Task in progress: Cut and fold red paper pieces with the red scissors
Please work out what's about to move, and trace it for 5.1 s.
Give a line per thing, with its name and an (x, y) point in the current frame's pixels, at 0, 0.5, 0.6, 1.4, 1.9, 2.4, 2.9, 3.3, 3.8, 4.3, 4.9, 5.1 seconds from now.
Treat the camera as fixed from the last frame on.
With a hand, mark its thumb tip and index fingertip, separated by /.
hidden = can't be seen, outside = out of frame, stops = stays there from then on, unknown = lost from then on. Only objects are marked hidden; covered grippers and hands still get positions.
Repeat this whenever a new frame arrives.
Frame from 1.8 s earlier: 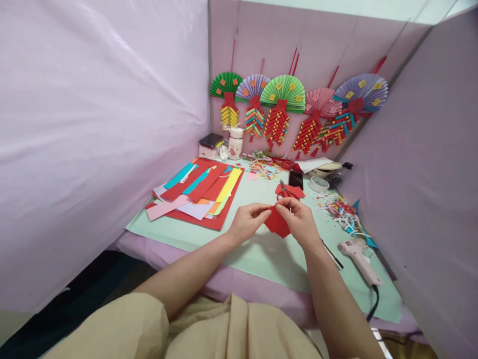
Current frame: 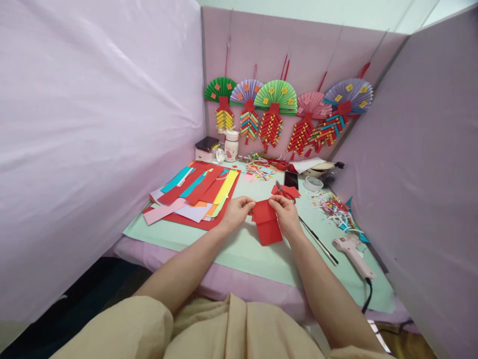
red paper sheet: (267, 223) (269, 226) (269, 227) (270, 228) (261, 206) (268, 196) (271, 196) (270, 194) (265, 201) (261, 191) stops
left hand: (258, 203)/(257, 205) (261, 205)/(260, 206) (260, 206)/(260, 208) (255, 208)/(257, 212) (256, 205)/(254, 208) (256, 200)/(255, 199) (257, 199)/(255, 203) (255, 197)/(251, 204) (257, 215)/(256, 216) (259, 210)/(258, 209) (255, 207)/(251, 211) (255, 207)/(253, 210)
right hand: (270, 199)/(271, 201) (266, 204)/(266, 205) (265, 205)/(265, 206) (268, 206)/(270, 208) (273, 201)/(274, 195) (264, 202)/(264, 202) (267, 203)/(267, 199) (270, 201)/(271, 202) (267, 205)/(266, 203) (260, 210)/(257, 208) (261, 208)/(269, 214) (262, 209)/(269, 214)

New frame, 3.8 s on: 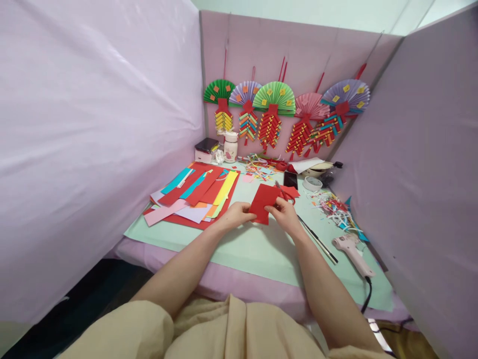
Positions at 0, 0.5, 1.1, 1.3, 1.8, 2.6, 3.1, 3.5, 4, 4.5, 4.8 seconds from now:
red paper sheet: (264, 201) (260, 192) (259, 190) (259, 191) (259, 192) (264, 198) (265, 201) (262, 205) (262, 214) stops
left hand: (257, 215)/(255, 217) (258, 210)/(257, 210) (254, 208)/(250, 211) (254, 208)/(252, 211) (255, 208)/(252, 211) (254, 212)/(254, 214) (257, 208)/(259, 204) (255, 208)/(260, 205) (254, 218)/(258, 221) (254, 222)/(259, 224) (254, 223)/(258, 225)
right hand: (266, 206)/(265, 203) (259, 210)/(256, 209) (260, 209)/(268, 215) (261, 209)/(268, 215) (261, 208)/(269, 215) (267, 204)/(266, 201) (269, 204)/(268, 207) (269, 206)/(266, 207) (267, 220)/(266, 222) (269, 222)/(266, 224) (269, 224)/(266, 226)

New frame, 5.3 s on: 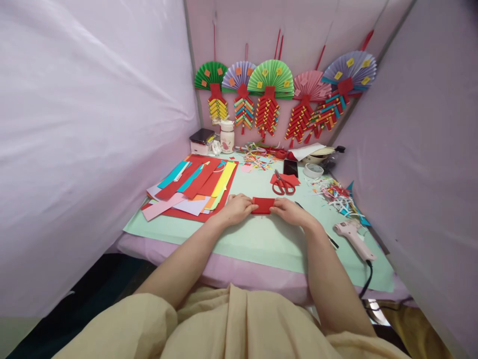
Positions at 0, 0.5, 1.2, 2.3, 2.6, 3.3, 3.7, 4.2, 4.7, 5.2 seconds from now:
red paper sheet: (263, 205) (260, 203) (260, 205) (263, 205) (262, 204) (261, 194) (259, 196) (258, 197) (259, 197) (262, 195)
left hand: (257, 206)/(252, 214) (255, 203)/(253, 194) (255, 204)/(256, 206) (263, 209)/(262, 205) (261, 208)/(261, 202) (261, 197)/(262, 190) (258, 194)/(258, 192) (258, 195)/(259, 193) stops
right hand: (270, 208)/(269, 214) (269, 205)/(273, 214) (268, 206)/(272, 215) (278, 196)/(281, 194) (277, 193)/(280, 191) (268, 193)/(268, 197) (266, 195)/(265, 196) (265, 196)/(265, 197) (264, 195)/(265, 197) (269, 193)/(272, 196)

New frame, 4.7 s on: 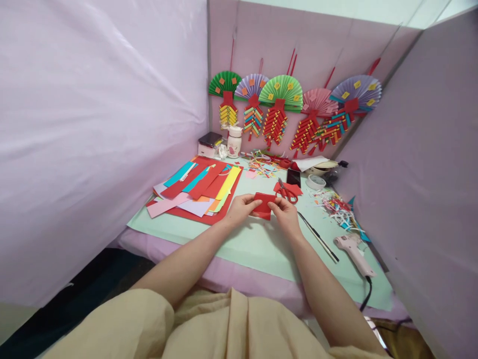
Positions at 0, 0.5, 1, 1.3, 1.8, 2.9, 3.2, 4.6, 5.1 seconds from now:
left hand: (264, 202)/(265, 200) (266, 204)/(267, 203) (264, 212)/(267, 213) (266, 206)/(267, 201) stops

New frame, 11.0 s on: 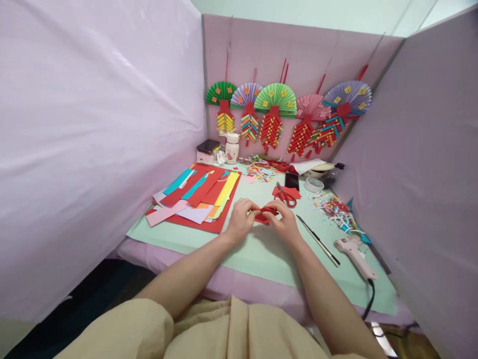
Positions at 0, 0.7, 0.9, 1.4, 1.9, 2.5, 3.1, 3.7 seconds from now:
red paper sheet: (266, 212) (262, 203) (262, 203) (263, 205) (261, 207) (260, 208) stops
left hand: (257, 210)/(257, 213) (257, 208)/(253, 206) (258, 210)/(253, 208) (260, 211)/(256, 207) (258, 204)/(257, 207) (254, 200)/(256, 204) (256, 205)/(253, 209) (255, 205)/(254, 209)
right hand: (266, 212)/(265, 211) (267, 208)/(269, 210) (267, 209)/(270, 211) (268, 209)/(274, 214) stops

